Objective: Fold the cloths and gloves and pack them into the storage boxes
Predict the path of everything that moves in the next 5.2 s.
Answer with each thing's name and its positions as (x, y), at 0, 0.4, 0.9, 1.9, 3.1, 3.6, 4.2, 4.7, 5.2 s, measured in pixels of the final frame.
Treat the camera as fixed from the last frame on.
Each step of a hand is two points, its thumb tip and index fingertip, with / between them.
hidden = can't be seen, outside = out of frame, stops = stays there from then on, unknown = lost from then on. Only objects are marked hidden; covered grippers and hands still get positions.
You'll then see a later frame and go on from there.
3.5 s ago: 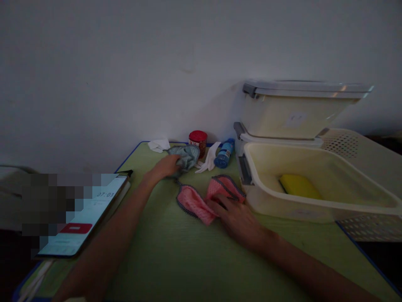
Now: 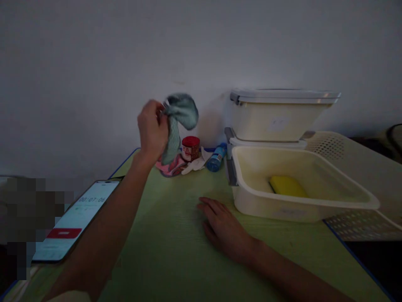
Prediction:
gray-green cloth: (177, 120) (204, 141) stops
white glove: (197, 163) (197, 165) (197, 158) (201, 201) (199, 201) (195, 218) (196, 225) (193, 226) (193, 226)
white glove: (149, 149) (149, 149) (149, 149) hidden (194, 175) stops
left hand: (163, 119)/(167, 115) (201, 158)/(199, 157) (194, 152)/(194, 153) unknown
right hand: (208, 222)/(196, 208) (207, 222)/(196, 211) (208, 224)/(198, 205) (210, 222)/(195, 212) (206, 224)/(199, 214) (204, 231)/(195, 235) (205, 237)/(202, 206) (204, 237)/(203, 206) (211, 240)/(210, 206)

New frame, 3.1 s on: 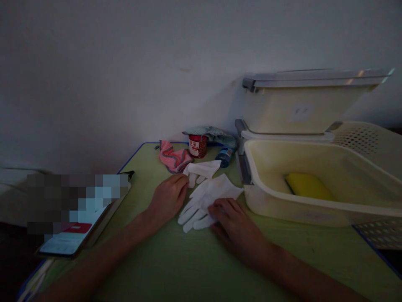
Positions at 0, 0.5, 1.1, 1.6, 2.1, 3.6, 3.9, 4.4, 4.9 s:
white glove: (209, 199) (204, 216) (206, 224) (202, 224) (202, 225) (195, 225) (196, 224) (202, 224) (203, 223)
left hand: (186, 184)/(190, 188) (204, 234)/(212, 216) (199, 243)/(206, 203) (190, 242)/(196, 200) (182, 244)/(186, 194) (174, 242)/(170, 205) (178, 258)/(175, 217) (208, 253)/(202, 207) (197, 235)/(201, 203)
right hand: (216, 223)/(208, 212) (215, 231)/(205, 234) (214, 235)/(212, 203) (213, 236)/(213, 203) (221, 239)/(220, 204) (210, 233)/(205, 204) (210, 234)/(205, 205) (210, 233)/(205, 205) (212, 234)/(209, 205)

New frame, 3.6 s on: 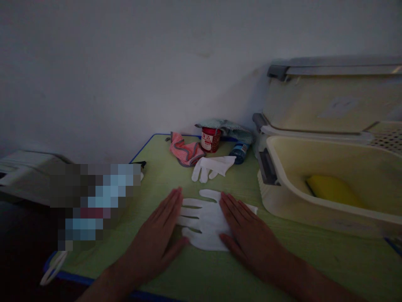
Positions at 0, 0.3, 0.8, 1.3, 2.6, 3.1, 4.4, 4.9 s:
white glove: (211, 222) (211, 221) (218, 222) stops
left hand: (187, 236)/(185, 199) (191, 252)/(190, 212) (223, 252)/(218, 205) (210, 231)/(215, 199) (207, 171)/(211, 166) stops
right hand: (224, 231)/(218, 201) (224, 232)/(218, 202) (224, 231)/(218, 202) (226, 232)/(222, 202) (242, 216)/(241, 216) (241, 216)/(242, 216) (242, 218)/(251, 219) (242, 213)/(251, 216)

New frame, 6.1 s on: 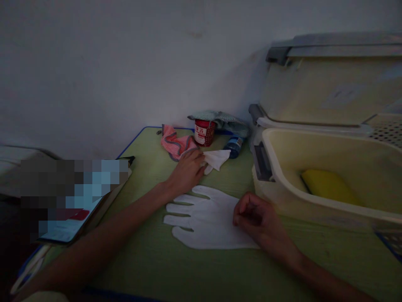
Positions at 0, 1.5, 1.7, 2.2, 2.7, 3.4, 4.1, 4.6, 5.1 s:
white glove: (212, 160) (211, 227) (211, 224) (216, 228) (216, 196) (214, 207) (213, 210) (209, 220) (207, 218)
left hand: (202, 165)/(207, 160) (211, 192)/(215, 200) (207, 214)/(208, 196) (198, 224)/(202, 219) (192, 177)/(195, 181) (188, 186)/(191, 184) (195, 197)/(192, 194) (199, 200)/(196, 203) (193, 192)/(188, 197)
right hand: (234, 215)/(241, 214) (257, 227)/(238, 221) (249, 222)/(232, 211) (259, 231)/(240, 224) (264, 216)/(244, 211) (248, 216)/(236, 213) unknown

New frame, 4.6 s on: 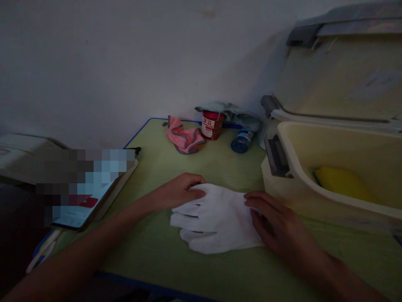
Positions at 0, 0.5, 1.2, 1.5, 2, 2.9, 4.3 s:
white glove: (218, 214) (215, 212) (219, 211) (219, 217) (228, 274) (231, 255) (225, 224)
left hand: (207, 194)/(203, 196) (201, 186)/(195, 190) (208, 185)/(212, 178) (208, 195)/(225, 198) (212, 188)/(222, 200) (206, 185)/(207, 189) (213, 181)/(214, 190)
right hand: (256, 208)/(243, 207) (252, 216)/(238, 217) (262, 228)/(236, 219) (265, 231)/(233, 223) (300, 292)/outside (241, 215)/(243, 219) (251, 207)/(237, 191)

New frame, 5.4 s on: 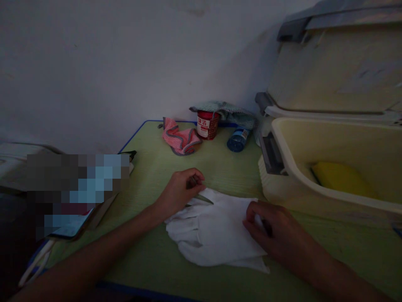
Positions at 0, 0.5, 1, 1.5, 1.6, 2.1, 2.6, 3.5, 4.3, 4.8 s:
white glove: (220, 229) (221, 227) (223, 225) (224, 225) (224, 225) (224, 221) (223, 220) (222, 217) (219, 215) (217, 214)
left hand: (204, 186)/(203, 183) (206, 179)/(205, 183) (205, 188)/(207, 188) (204, 193)/(200, 194) (199, 207)/(194, 204) (195, 195)/(192, 196) (194, 195)/(193, 195) (191, 184)/(186, 186) (182, 191)/(177, 190) (175, 188)/(176, 188)
right hand: (246, 220)/(249, 229) (249, 217)/(252, 233) (256, 214)/(258, 229) (257, 213)/(256, 223) (257, 214)/(256, 224) (257, 216)/(260, 232) (257, 216)/(258, 231) (255, 219)/(255, 232) (254, 221)/(252, 230) (248, 223)/(249, 234)

